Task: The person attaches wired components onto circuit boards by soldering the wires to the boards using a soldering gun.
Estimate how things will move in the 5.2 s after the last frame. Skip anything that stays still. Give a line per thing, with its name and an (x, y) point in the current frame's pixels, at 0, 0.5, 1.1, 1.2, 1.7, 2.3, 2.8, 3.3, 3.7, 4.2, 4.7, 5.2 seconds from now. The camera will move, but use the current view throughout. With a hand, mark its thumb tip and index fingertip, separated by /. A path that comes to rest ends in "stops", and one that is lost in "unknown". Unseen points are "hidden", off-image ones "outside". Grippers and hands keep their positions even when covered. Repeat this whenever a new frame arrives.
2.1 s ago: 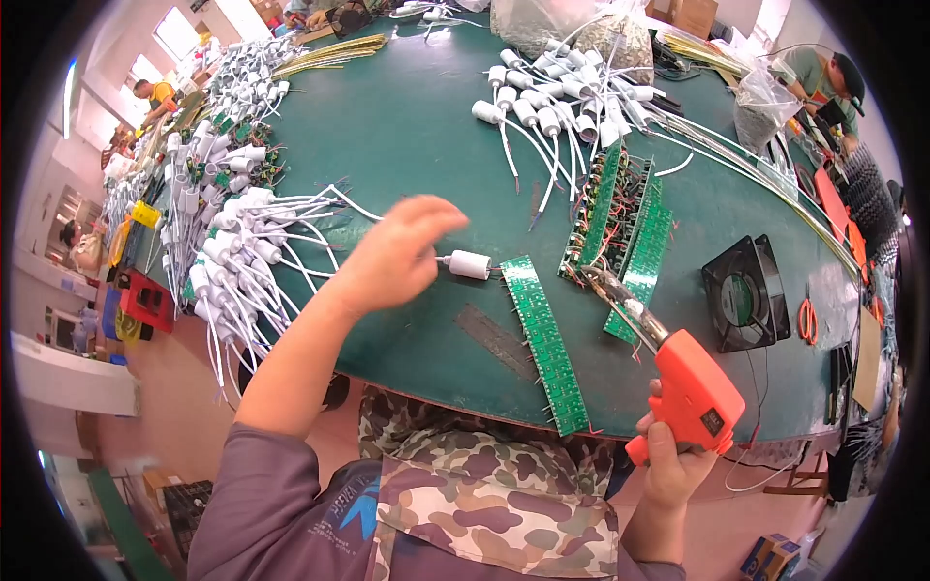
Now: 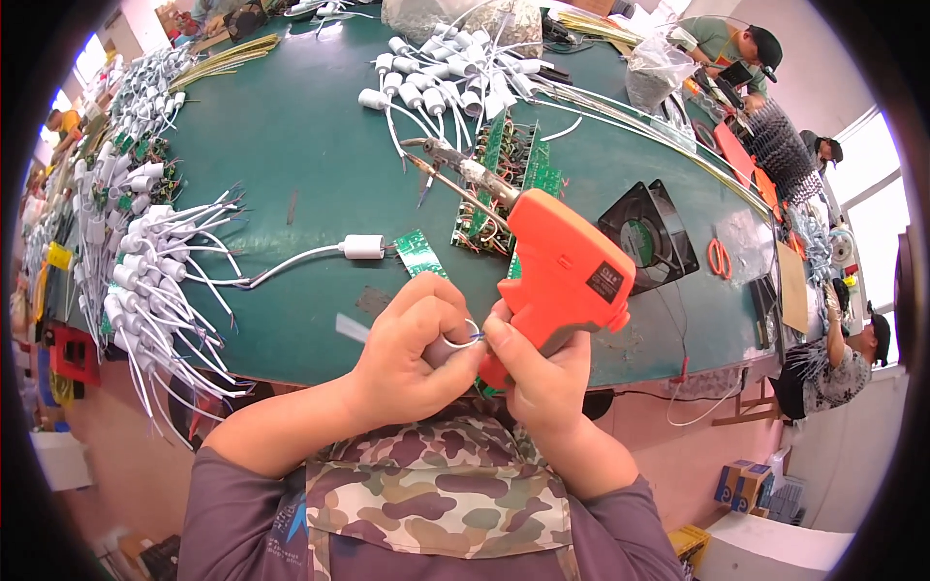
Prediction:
orange soldering gun: (559, 269) (555, 286) (549, 298) (547, 299) (589, 301) (528, 313) (522, 314) (523, 317) (538, 316) (537, 318) (539, 320) (523, 316)
white lamp socket with cable: (443, 349) (429, 358) (369, 277) (365, 269) (369, 271) (371, 272) (371, 272) (372, 273) (377, 270) (382, 267) (378, 271) (375, 273)
left hand: (468, 349)/(461, 334) (462, 355)/(455, 341) (381, 275)/(378, 269) (380, 267)/(379, 260) (393, 260)/(390, 253) (388, 268)/(388, 262) (389, 268)/(391, 263) (390, 268)/(392, 262) (389, 264)/(390, 260) (388, 267)/(390, 258) (396, 267)/(395, 259) (396, 266)/(395, 261)
right hand: (492, 327)/(509, 284) (481, 346)/(495, 299) (503, 345)/(500, 322) (499, 347)/(497, 322) (549, 367)/(555, 305) (508, 372)/(517, 326) (502, 370)/(511, 331) (504, 373)/(516, 331) (511, 376)/(525, 338) (514, 377)/(527, 344) (515, 378)/(529, 343) (507, 372)/(518, 328)

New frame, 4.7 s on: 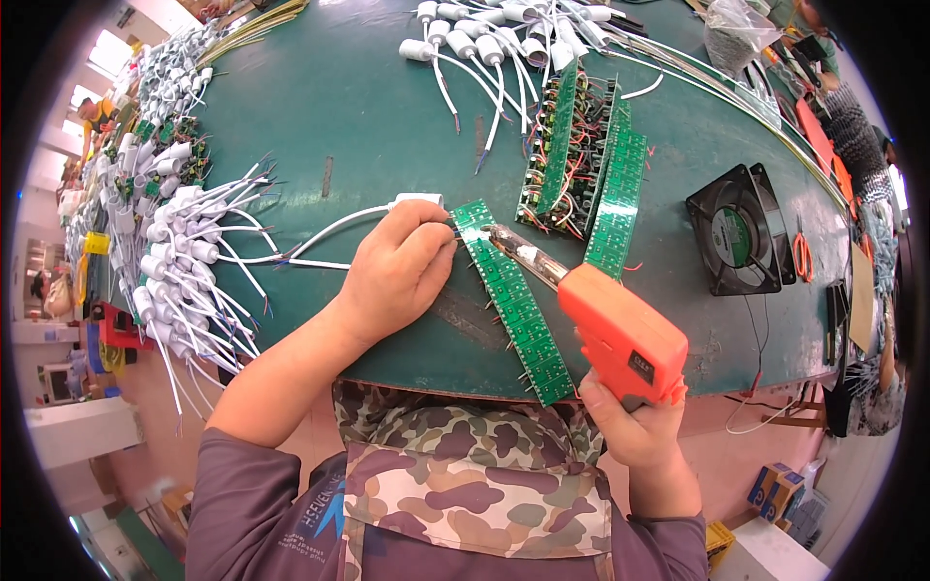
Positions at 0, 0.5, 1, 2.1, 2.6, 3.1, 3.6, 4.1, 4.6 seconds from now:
orange soldering gun: (613, 322) (595, 315) (591, 315) (630, 321) (633, 330) (659, 338) (691, 343) (700, 342) (705, 345)
white lamp socket with cable: (424, 254) (421, 255) (421, 255) (420, 255) (420, 254) (432, 248) (449, 205) (456, 202) (456, 202)
white lamp socket with cable: (417, 49) (417, 49) (417, 49) (417, 49) (417, 49) (417, 49) (417, 49) (416, 50) outside
left hand: (448, 246)/(446, 238) (449, 244)/(446, 239) (448, 245)/(446, 236) (451, 245)/(448, 239) (449, 243)/(447, 239) (417, 266)/(437, 232) (424, 190)/(453, 167) (437, 50)/(419, 48) outside
right hand: (579, 388)/(600, 349) (570, 380)/(588, 329) (570, 379)/(591, 321) (594, 393)/(623, 322) (598, 402)/(625, 335) (612, 407)/(645, 345) (641, 403)/(670, 347) (651, 400)/(677, 345) (653, 392)/(685, 347)

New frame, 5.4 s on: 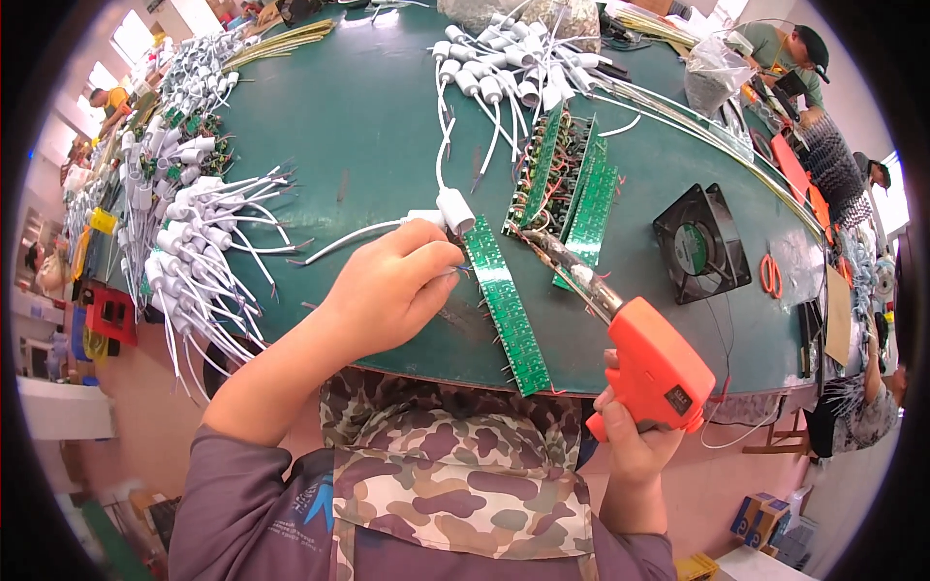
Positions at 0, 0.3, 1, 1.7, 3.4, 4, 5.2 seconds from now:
orange soldering gun: (652, 357) (634, 351) (619, 297) (672, 330) (583, 339) (597, 339) (592, 340)
white lamp socket with cable: (436, 276) (436, 281) (507, 324) (413, 277) hidden (433, 272) (434, 274)
left hand: (444, 280)/(453, 264) (453, 281)/(454, 269) (533, 335)/(530, 330) (431, 271)/(433, 262) unknown
right hand: (604, 411)/(629, 360) (591, 410)/(615, 355) (545, 348)/(567, 304) (598, 381)/(616, 331) (563, 387)/(573, 351) (573, 389)/(583, 342) (564, 388)/(579, 351)

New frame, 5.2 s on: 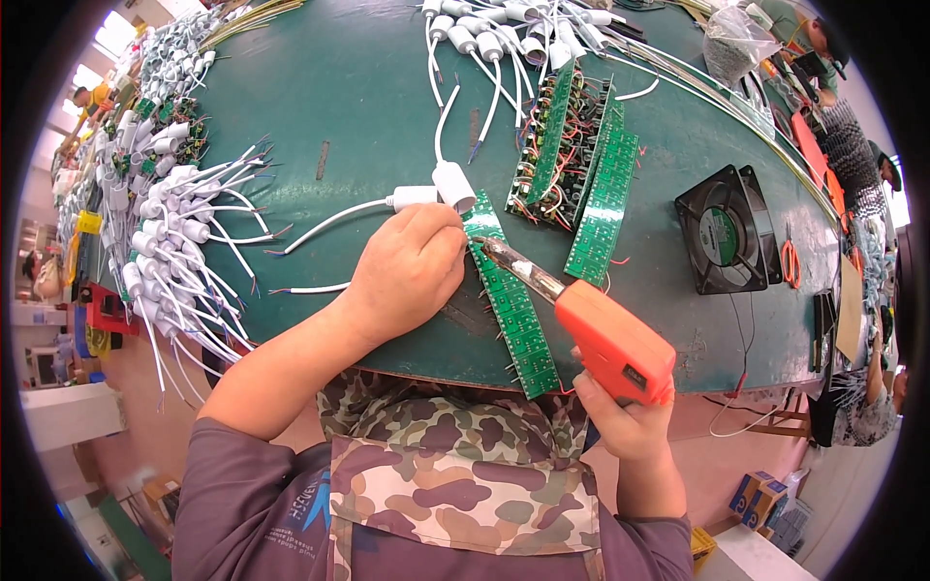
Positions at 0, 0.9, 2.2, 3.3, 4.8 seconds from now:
orange soldering gun: (607, 334) (635, 340) (675, 361) (706, 350) (629, 377)
white lamp socket with cable: (429, 257) (431, 255) (482, 207) (485, 216) (485, 216)
white lamp socket with cable: hidden hidden hidden (386, 108) (436, 256)
left hand: (454, 251)/(454, 244) (454, 252)/(455, 242) (468, 238)/(497, 230) (334, 120)/(347, 100) (453, 274)/(460, 261)
right hand: (574, 385)/(592, 347) (596, 385)/(614, 344) (631, 401)/(661, 358) (661, 386)/(686, 342) (590, 419)/(601, 387)

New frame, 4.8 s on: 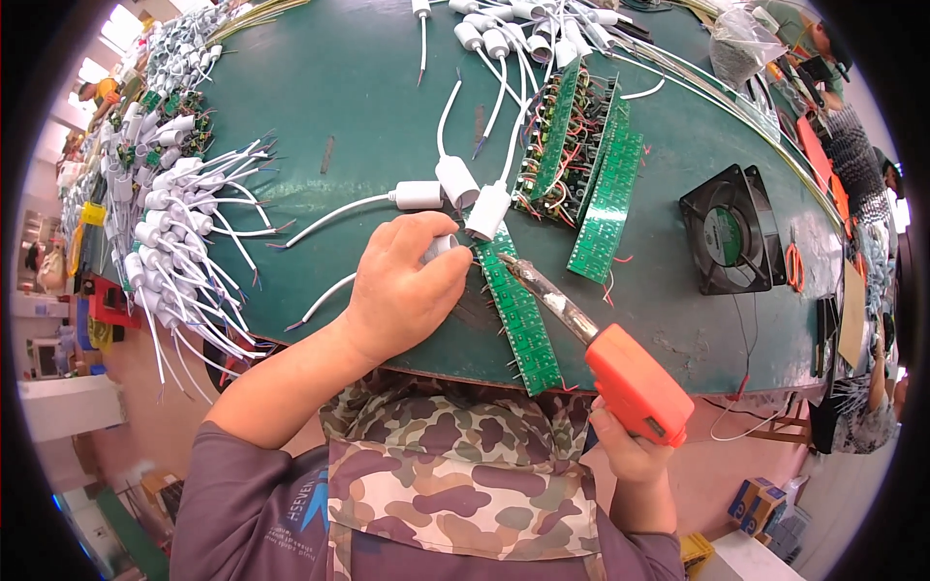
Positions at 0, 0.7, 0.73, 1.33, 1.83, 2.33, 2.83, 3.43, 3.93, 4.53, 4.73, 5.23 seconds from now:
orange soldering gun: (631, 376) (612, 360) (612, 360) (610, 358) (639, 365) (630, 369) (632, 370) (610, 359) (608, 358) (617, 360) (645, 363) (637, 366)
right hand: (590, 419)/(602, 386) (576, 401)/(586, 369) (575, 401)/(586, 369) (574, 405)/(593, 362) (593, 404)/(610, 366) (592, 408)/(607, 375) (597, 405)/(609, 375) (576, 404)/(597, 360) (575, 404)/(600, 355) (581, 405)/(600, 366) (601, 405)/(616, 377) (595, 405)/(616, 364)

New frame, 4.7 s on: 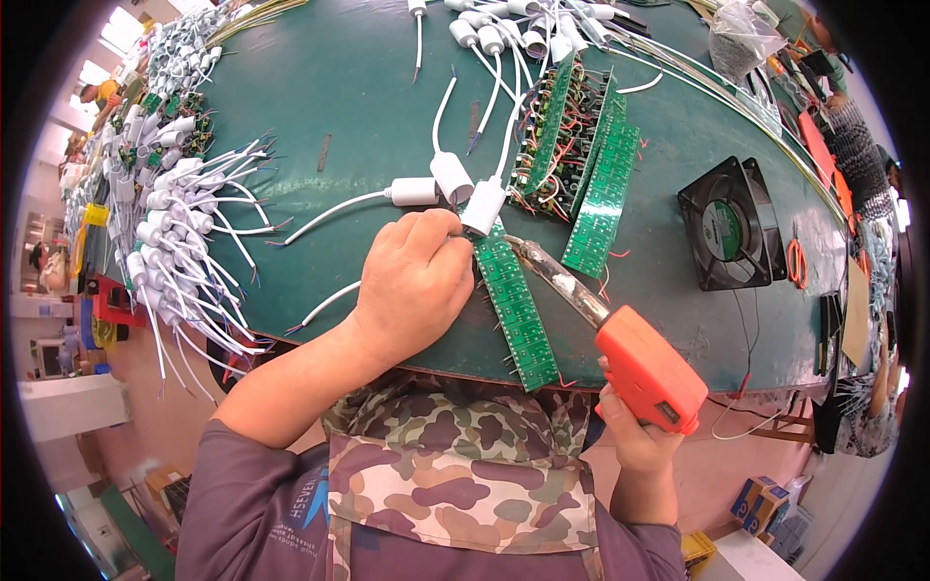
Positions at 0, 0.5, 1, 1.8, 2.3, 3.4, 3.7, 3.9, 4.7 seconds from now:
orange soldering gun: (644, 362) (635, 365) (638, 363) (694, 370) (723, 371) (748, 314) (735, 329) (696, 336) (635, 303)
long green circuit board strip: (514, 301) (514, 301) (514, 301) (469, 304) (466, 288) stops
white lamp socket with cable: (434, 257) (436, 259) (440, 262) (480, 229) (456, 213) stops
white lamp socket with cable: (417, 6) (417, 6) (417, 6) (417, 6) (417, 6) (538, 165) (588, 340) (568, 361) (484, 338)
left hand: (457, 262)/(459, 254) (457, 262)/(459, 255) (445, 276)/(453, 240) (463, 261)/(486, 254) (445, 62)/(461, 49) (541, 190)/(563, 143) (582, 362)/(620, 325) (564, 380)/(603, 348) (504, 348)/(512, 325)
right hand: (599, 403)/(614, 376) (594, 404)/(614, 362) (598, 404)/(616, 369) (647, 400)/(670, 363) (672, 395)/(702, 356) (682, 349)/(685, 298) (628, 361)/(662, 311) (602, 355)/(667, 303) (544, 343)/(565, 306)

